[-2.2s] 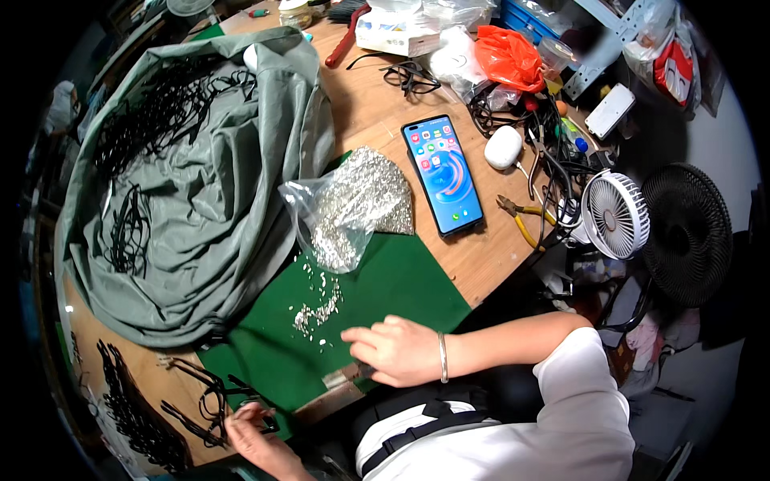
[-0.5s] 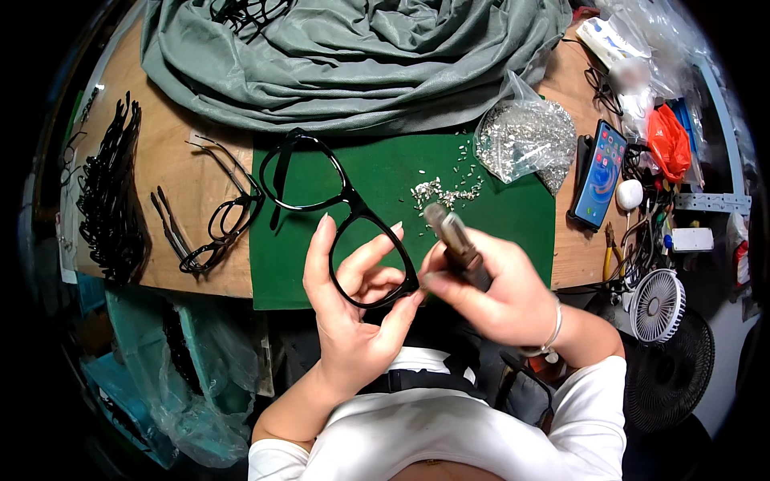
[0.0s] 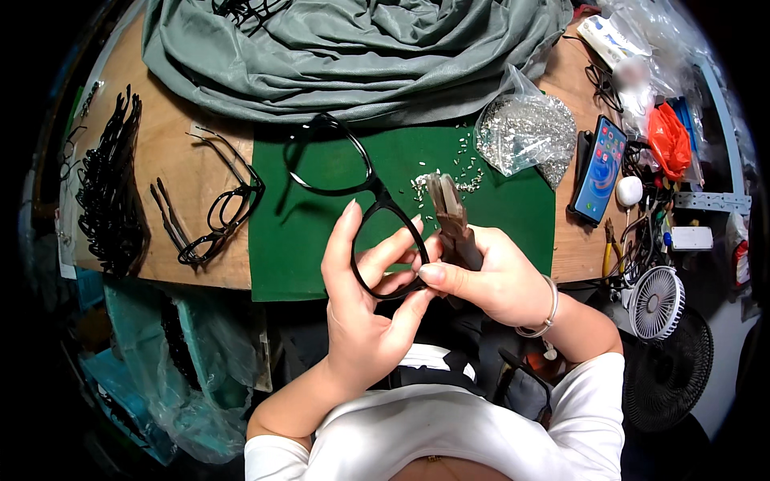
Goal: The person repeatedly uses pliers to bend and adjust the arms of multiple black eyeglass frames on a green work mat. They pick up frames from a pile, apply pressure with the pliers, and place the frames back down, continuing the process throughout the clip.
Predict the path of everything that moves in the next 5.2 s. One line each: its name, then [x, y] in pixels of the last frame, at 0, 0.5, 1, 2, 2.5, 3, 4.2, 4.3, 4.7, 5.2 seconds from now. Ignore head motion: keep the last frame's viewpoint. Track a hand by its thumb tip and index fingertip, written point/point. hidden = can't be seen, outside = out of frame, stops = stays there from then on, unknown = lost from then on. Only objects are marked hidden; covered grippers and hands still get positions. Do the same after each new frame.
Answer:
dark-handled pliers: [454, 225] [473, 241] [440, 320] [439, 218] [454, 251] [442, 218] [449, 201] [465, 211] [454, 218] [468, 264]
black eyeglass frame: [377, 189] [368, 200] [382, 212] [364, 280] [393, 287] [406, 294] [395, 288] [394, 286] [407, 282] [388, 328]
left hand: [429, 290]/[349, 207] [408, 321]/[328, 216] [410, 331]/[344, 219] [381, 351]/[328, 255] [412, 317]/[385, 264] [419, 329]/[401, 270] [410, 318]/[396, 261] [412, 315]/[390, 262] [424, 310]/[402, 261] [396, 352]/[391, 289]
right hand: [426, 269]/[425, 270] [443, 281]/[440, 278] [433, 345]/[455, 326] [450, 234]/[450, 219] [413, 272]/[421, 260] [410, 260]/[416, 267] [451, 221]/[457, 206] [437, 241]/[445, 229] [414, 247]/[417, 256] [449, 305]/[448, 288]

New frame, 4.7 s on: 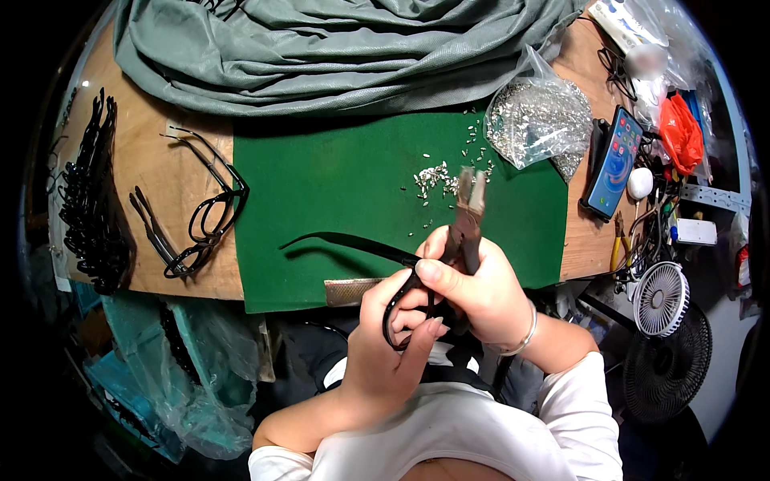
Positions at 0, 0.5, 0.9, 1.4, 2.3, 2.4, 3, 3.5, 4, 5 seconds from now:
dark-handled pliers: [467, 225] [481, 277] [446, 323] [457, 311] [455, 224] [470, 232] [464, 240] [454, 229] [449, 253] [443, 204]
black eyeglass frame: [411, 289] [393, 341] [390, 351] [394, 351] [237, 195] [242, 194] [241, 220] stops
black eyeglass frame: hidden hidden hidden hidden hidden hidden hidden hidden [168, 85] [387, 265]
tangled bunch of black eyeglass frames: [224, 6] [224, 6] [224, 6] [224, 6] [224, 6] [224, 6] outside [330, 10] [320, 38] [320, 38]
left hand: [432, 323]/[406, 271] [403, 374]/[397, 307] [398, 383]/[400, 328] [408, 379]/[413, 318] [229, 221]/[217, 191] [247, 212]/[223, 168] [246, 6]/outside [359, 41]/[332, 1] unknown
right hand: [421, 261]/[424, 267] [461, 326]/[459, 302] [445, 356]/[449, 329] [457, 352]/[464, 328] [448, 243]/[460, 232] [459, 251]/[467, 240] [455, 251]/[462, 240] [450, 244]/[456, 230] [459, 271]/[456, 246] [462, 223]/[467, 208]

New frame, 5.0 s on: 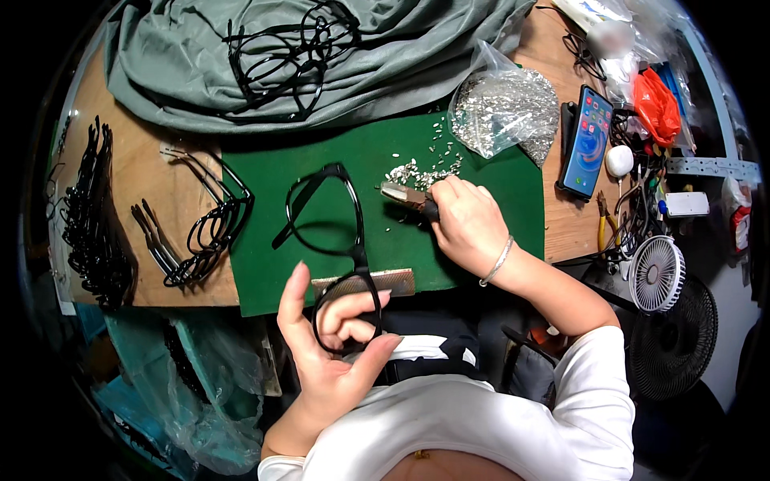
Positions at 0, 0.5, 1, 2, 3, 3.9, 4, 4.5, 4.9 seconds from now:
dark-handled pliers: [416, 201] [458, 268] [430, 255] [411, 324] [413, 218] [424, 239] [441, 284] [422, 310] [431, 279]
black eyeglass frame: [359, 256] [350, 216] [370, 211] [348, 235] [374, 316] [388, 337] [379, 343] [376, 351] [374, 343]
left hand: [393, 341]/[296, 264] [415, 302]/[321, 241] [415, 316]/[329, 232] [383, 337]/[309, 246] [374, 341]/[359, 309] [392, 359]/[374, 289] [386, 367]/[378, 304] [384, 370]/[386, 315] [387, 359]/[384, 299]
right hand: [437, 217]/[439, 202] [412, 295]/[421, 280] [402, 306]/[413, 303] [414, 348]/[438, 322] [428, 236]/[433, 222] [402, 292]/[402, 290] [427, 321]/[428, 310] [421, 337]/[436, 317] [432, 312]/[437, 289]

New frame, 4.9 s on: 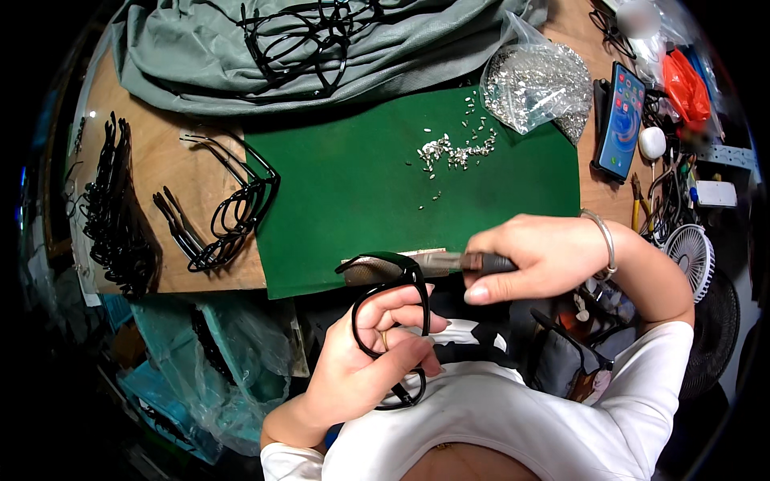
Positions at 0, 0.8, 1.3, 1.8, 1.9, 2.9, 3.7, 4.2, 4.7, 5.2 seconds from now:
dark-handled pliers: [469, 261] [460, 217] [464, 221] [456, 223] [458, 224] [440, 233] [457, 194] [474, 209] [491, 210] [482, 249]
black eyeglass frame: [407, 327] [281, 211] [288, 199] [261, 176] [267, 205] hidden hidden hidden hidden hidden
black eyeglass frame: hidden hidden hidden hidden hidden [173, 151] [344, 222] [378, 196] [397, 178] [413, 189]
left hand: [420, 345]/[419, 281] [256, 224]/[264, 213] [262, 209]/[269, 204] [239, 212]/[224, 193] [236, 219]/[212, 186] [141, 274]/[136, 114] [405, 318]/[298, 226] [449, 296]/[352, 218] [464, 283]/[365, 202] [457, 308]/[377, 202]
right hand: [470, 296]/[474, 271] [456, 247]/[465, 226] [457, 250]/[466, 230] [452, 251]/[462, 229] [451, 251]/[460, 229] [463, 242]/[448, 200] [466, 217]/[466, 200] [469, 239]/[468, 218] [465, 264]/[465, 257] [454, 302]/[450, 294]

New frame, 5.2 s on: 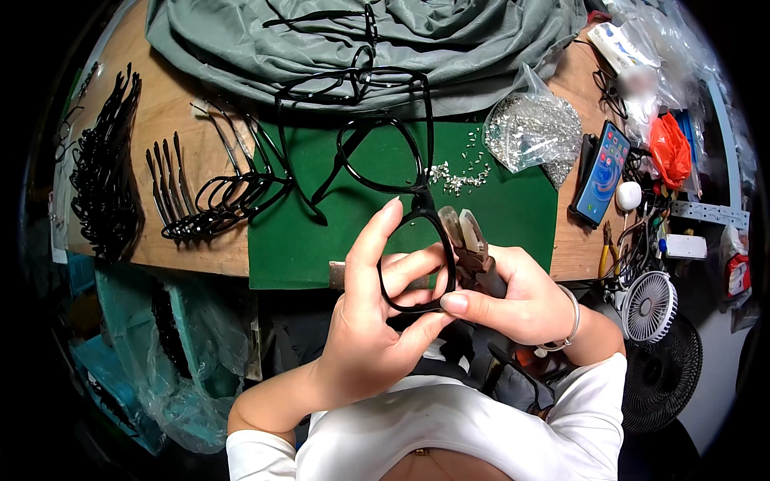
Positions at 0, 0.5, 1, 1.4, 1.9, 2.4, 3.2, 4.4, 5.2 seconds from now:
dark-handled pliers: [474, 259] [466, 256] [461, 258] [451, 323] [442, 305] [418, 222] [477, 236] [468, 223] [483, 232]
black eyeglass frame: [422, 200] [408, 200] [408, 198] [390, 212] [390, 203] [358, 262] [412, 273] [421, 253] [398, 320]
left hand: [444, 311]/[391, 205] [441, 324]/[362, 204] [438, 319]/[369, 203] [410, 331]/[344, 211] [411, 317]/[351, 204] [384, 354]/[318, 265] [430, 306]/[412, 248] [429, 295]/[415, 242] [406, 348]/[403, 270]
right hand: [447, 301]/[440, 296] [444, 303]/[430, 303] [438, 299]/[426, 294] [448, 351]/[448, 336] [442, 341]/[454, 321] [434, 240]/[436, 222] [433, 253]/[437, 249] [435, 235]/[442, 232] [453, 273]/[450, 270]

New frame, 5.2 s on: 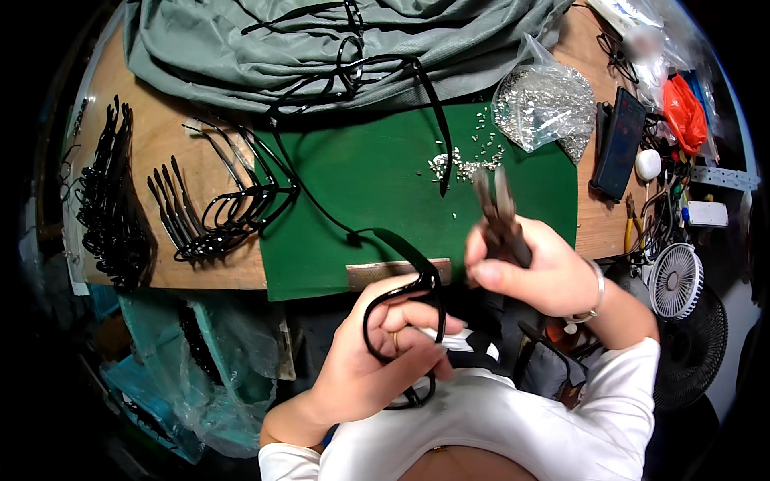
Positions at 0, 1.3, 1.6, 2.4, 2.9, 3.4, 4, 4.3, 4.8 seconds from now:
dark-handled pliers: [503, 226] [493, 278] [467, 302] [466, 230] [466, 218] [467, 221] [467, 207] [465, 205] [469, 214]
black eyeglass frame: [419, 327] [414, 333] [413, 335] [330, 319] [245, 213] hidden hidden hidden hidden
nested stack of black eyeglass frames: [233, 220] [233, 220] [233, 220] [233, 220] [233, 220] [221, 240] [108, 141] [111, 147] [111, 147]
left hand: [430, 354]/[420, 274] [423, 361]/[427, 304] [419, 360]/[426, 308] [245, 360]/[262, 334] [227, 217]/[222, 190] [237, 255]/[227, 233] [101, 157]/[103, 147] [162, 221]/[154, 202] [176, 213]/[170, 194]
right hand: [473, 274]/[470, 268] [484, 313]/[487, 298] [469, 335]/[477, 316] [460, 252]/[470, 234] [458, 243]/[470, 228] [460, 243]/[468, 229] [452, 228]/[468, 221] [454, 228]/[470, 218] [458, 236]/[466, 220]

